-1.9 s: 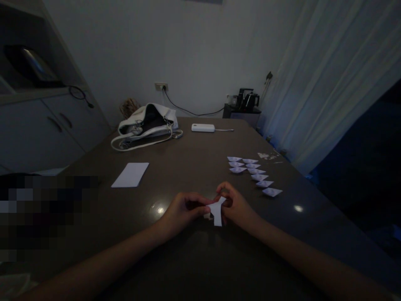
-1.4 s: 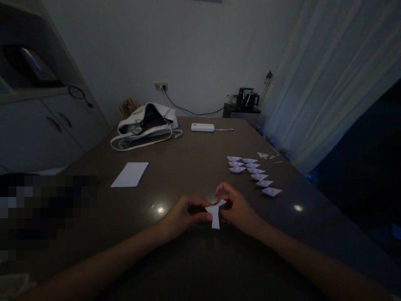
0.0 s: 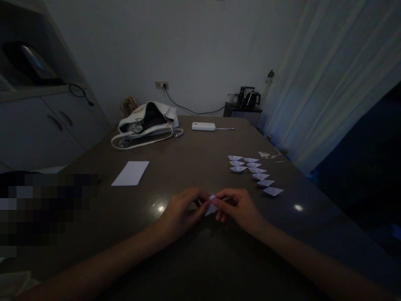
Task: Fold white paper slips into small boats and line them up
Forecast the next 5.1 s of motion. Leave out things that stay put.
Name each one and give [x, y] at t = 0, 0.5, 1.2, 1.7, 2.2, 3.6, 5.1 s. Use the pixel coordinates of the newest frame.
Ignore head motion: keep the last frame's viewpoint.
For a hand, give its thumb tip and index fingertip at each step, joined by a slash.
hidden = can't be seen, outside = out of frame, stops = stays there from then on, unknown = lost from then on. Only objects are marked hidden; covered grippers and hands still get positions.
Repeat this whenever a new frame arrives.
folded white paper slip: [211, 207] [213, 210] [211, 205] [209, 204] [212, 215] [207, 212] [210, 206]
left hand: [207, 203]/[210, 201] [210, 207]/[209, 207] [209, 201]/[209, 203] [209, 207]/[207, 205] [214, 219]/[208, 217] [209, 207]/[206, 215] [207, 199]/[207, 202]
right hand: [210, 201]/[210, 204] [210, 204]/[212, 205] [211, 202]/[212, 203] [219, 199]/[218, 199] [211, 213]/[212, 210] [211, 209]/[210, 211] [209, 203]/[206, 192]

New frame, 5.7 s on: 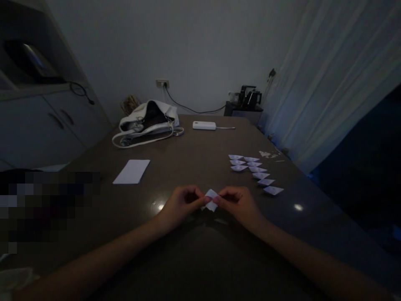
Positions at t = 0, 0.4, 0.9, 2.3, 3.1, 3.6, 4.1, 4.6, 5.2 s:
folded white paper slip: [211, 200] [210, 200] [210, 202] [209, 202] [213, 207] [211, 204] [210, 210] stops
left hand: [212, 199]/[205, 205] [210, 201]/[204, 202] [212, 204]/[202, 198] [210, 196]/[208, 200] [210, 202]/[211, 201] [209, 200]/[207, 207] [206, 208]/[207, 207] [208, 214]/[207, 214] [204, 210]/[204, 210]
right hand: [212, 198]/[214, 202] [213, 199]/[218, 201] [212, 202]/[220, 195] [208, 212]/[211, 219] [213, 204]/[210, 192] [211, 201]/[217, 212] [214, 209]/[213, 207] [215, 213]/[213, 214] [215, 214]/[214, 214]

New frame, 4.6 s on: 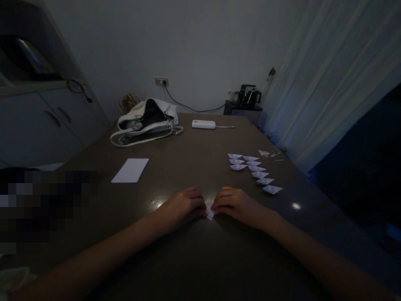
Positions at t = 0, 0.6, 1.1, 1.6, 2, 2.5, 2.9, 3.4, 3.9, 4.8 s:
left hand: [207, 213]/[206, 212] [203, 209]/[203, 209] [203, 211]/[206, 212] [204, 203]/[203, 208] [203, 201]/[200, 204] [208, 202]/[205, 203] [209, 203]/[206, 203] [210, 207]/[207, 203] [207, 202]/[201, 205] [201, 201]/[196, 202]
right hand: [214, 212]/[212, 213] [214, 213]/[213, 213] [214, 211]/[211, 212] [214, 206]/[216, 208] [214, 204]/[216, 207] [213, 204]/[216, 207] [215, 203]/[216, 208] [218, 207]/[217, 209] [217, 206]/[217, 209] [215, 205]/[218, 207]

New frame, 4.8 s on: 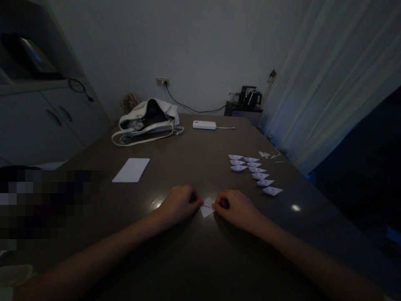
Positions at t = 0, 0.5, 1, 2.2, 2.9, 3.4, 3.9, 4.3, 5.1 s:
left hand: [201, 201]/[197, 202] [199, 202]/[197, 200] [197, 204]/[208, 209] [202, 205]/[200, 206] [202, 209]/[203, 213] [205, 205]/[203, 208] [204, 203]/[199, 205] [205, 203]/[199, 205] [205, 206]/[209, 209]
right hand: [215, 206]/[218, 208] [215, 207]/[208, 203] [217, 208]/[215, 203] [213, 208]/[211, 203] [215, 209]/[216, 211] [212, 208]/[214, 210] [213, 206]/[219, 210] [213, 207]/[218, 210] [214, 208]/[217, 205]

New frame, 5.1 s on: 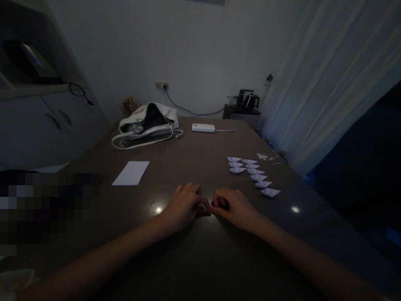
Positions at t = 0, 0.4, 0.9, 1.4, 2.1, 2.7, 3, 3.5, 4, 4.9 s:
folded white paper slip: [209, 207] [210, 206] [208, 206] [208, 207] [210, 207] [209, 207] [209, 207] [210, 209] [212, 216] [211, 213]
left hand: [204, 208]/[209, 211] [202, 209]/[208, 212] [198, 211]/[206, 216] [193, 211]/[202, 217] [204, 212]/[207, 212] [211, 208]/[207, 200] [210, 209]/[205, 204] [211, 211]/[206, 204] [213, 216]/[207, 209] [212, 213]/[206, 207]
right hand: [213, 210]/[216, 207] [211, 210]/[216, 208] [211, 209]/[215, 206] [217, 212]/[220, 209] [214, 209]/[212, 207] [210, 204]/[209, 202] [211, 210]/[209, 204] [212, 213]/[209, 206] stops

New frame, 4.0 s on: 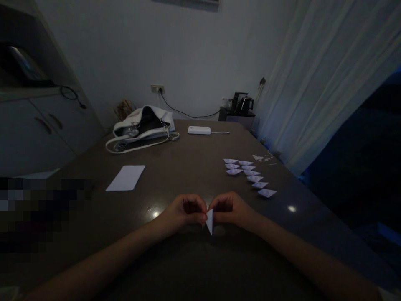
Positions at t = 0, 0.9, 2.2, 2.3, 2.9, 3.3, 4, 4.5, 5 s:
folded white paper slip: [210, 220] [208, 217] [210, 212] [211, 212] [211, 216] [210, 220] [203, 209] [204, 211] [205, 215]
left hand: [210, 220]/[205, 213] [209, 216]/[204, 211] [209, 220]/[213, 204] [210, 221]/[214, 205] [211, 227]/[217, 207] [212, 228]/[217, 217] [208, 210]/[202, 210] [206, 205]/[203, 212] [207, 207]/[205, 214]
right hand: [210, 219]/[209, 213] [211, 221]/[207, 212] [209, 215]/[212, 204] [209, 217]/[212, 205] [210, 218]/[211, 207] [210, 221]/[210, 213] [207, 210]/[208, 213] [208, 212]/[211, 217] [208, 212]/[213, 221]

